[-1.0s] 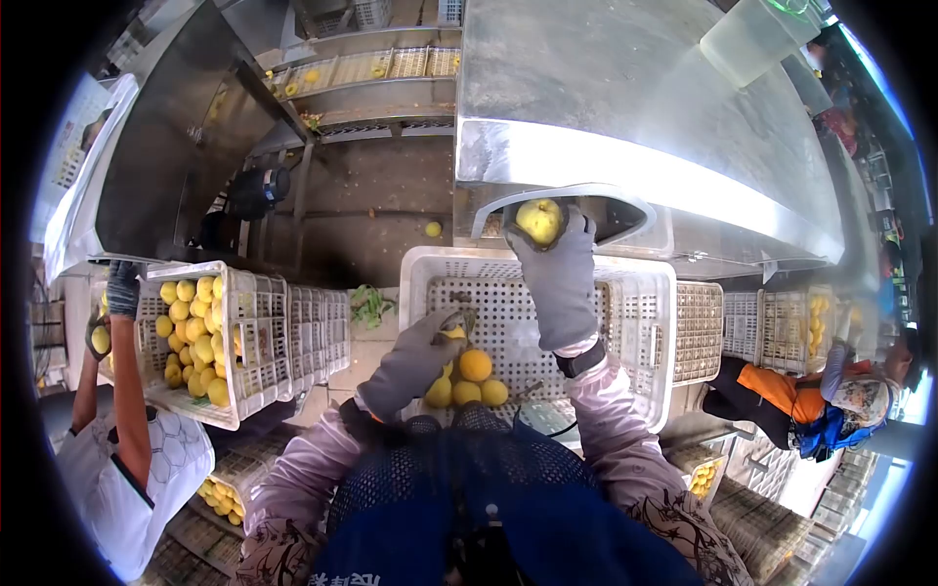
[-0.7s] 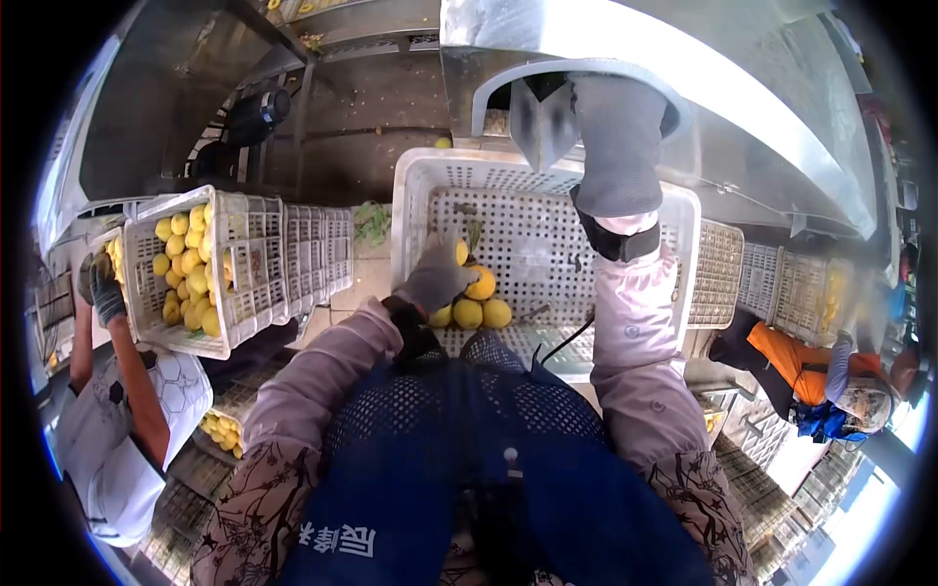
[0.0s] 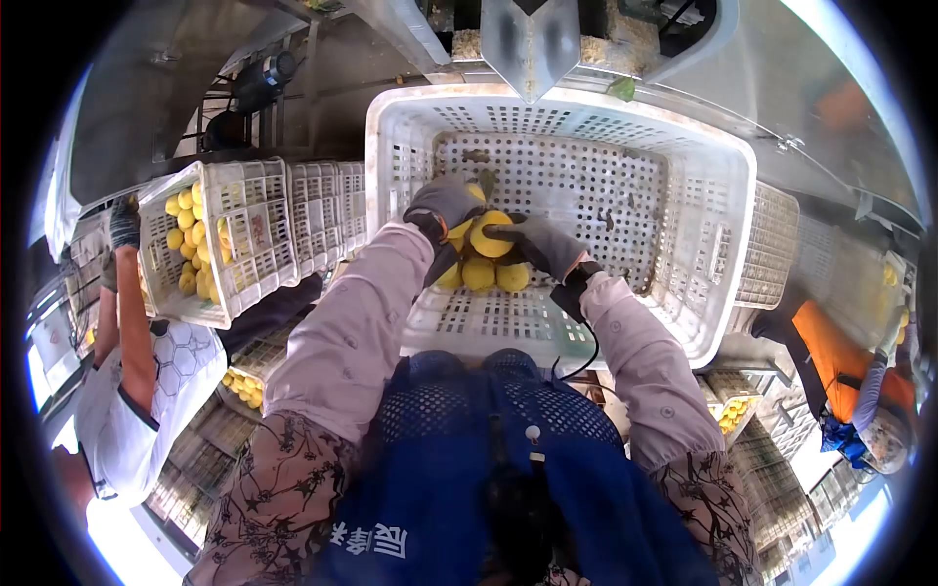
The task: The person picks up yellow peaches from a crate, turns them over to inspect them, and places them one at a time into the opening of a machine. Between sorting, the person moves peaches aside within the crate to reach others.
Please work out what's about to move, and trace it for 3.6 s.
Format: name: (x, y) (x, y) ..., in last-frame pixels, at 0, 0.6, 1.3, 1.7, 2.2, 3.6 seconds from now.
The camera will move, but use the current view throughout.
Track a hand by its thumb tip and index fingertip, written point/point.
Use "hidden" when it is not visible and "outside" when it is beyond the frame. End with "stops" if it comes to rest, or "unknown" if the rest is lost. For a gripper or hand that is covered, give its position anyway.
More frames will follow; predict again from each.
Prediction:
orange-yellow peach: (492, 234) (567, 277) (519, 36) hidden hidden hidden
pale yellow peach: (471, 196) (461, 229) (308, 210) (307, 213) (403, 257) hidden
golden yellow peach: (456, 231) (437, 295) (316, 280) (319, 281) (354, 296) (368, 184)
left hand: (482, 206)/(469, 175) (442, 222)/(469, 161) (292, 216)/(311, 159) (288, 223)/(313, 155) (343, 227)/(413, 171) (328, 148)/(387, 132)
right hand: (490, 238)/(489, 217) (570, 332)/(601, 183) (469, 55)/(592, 3) outside (458, 310)/(441, 120) (489, 6)/outside

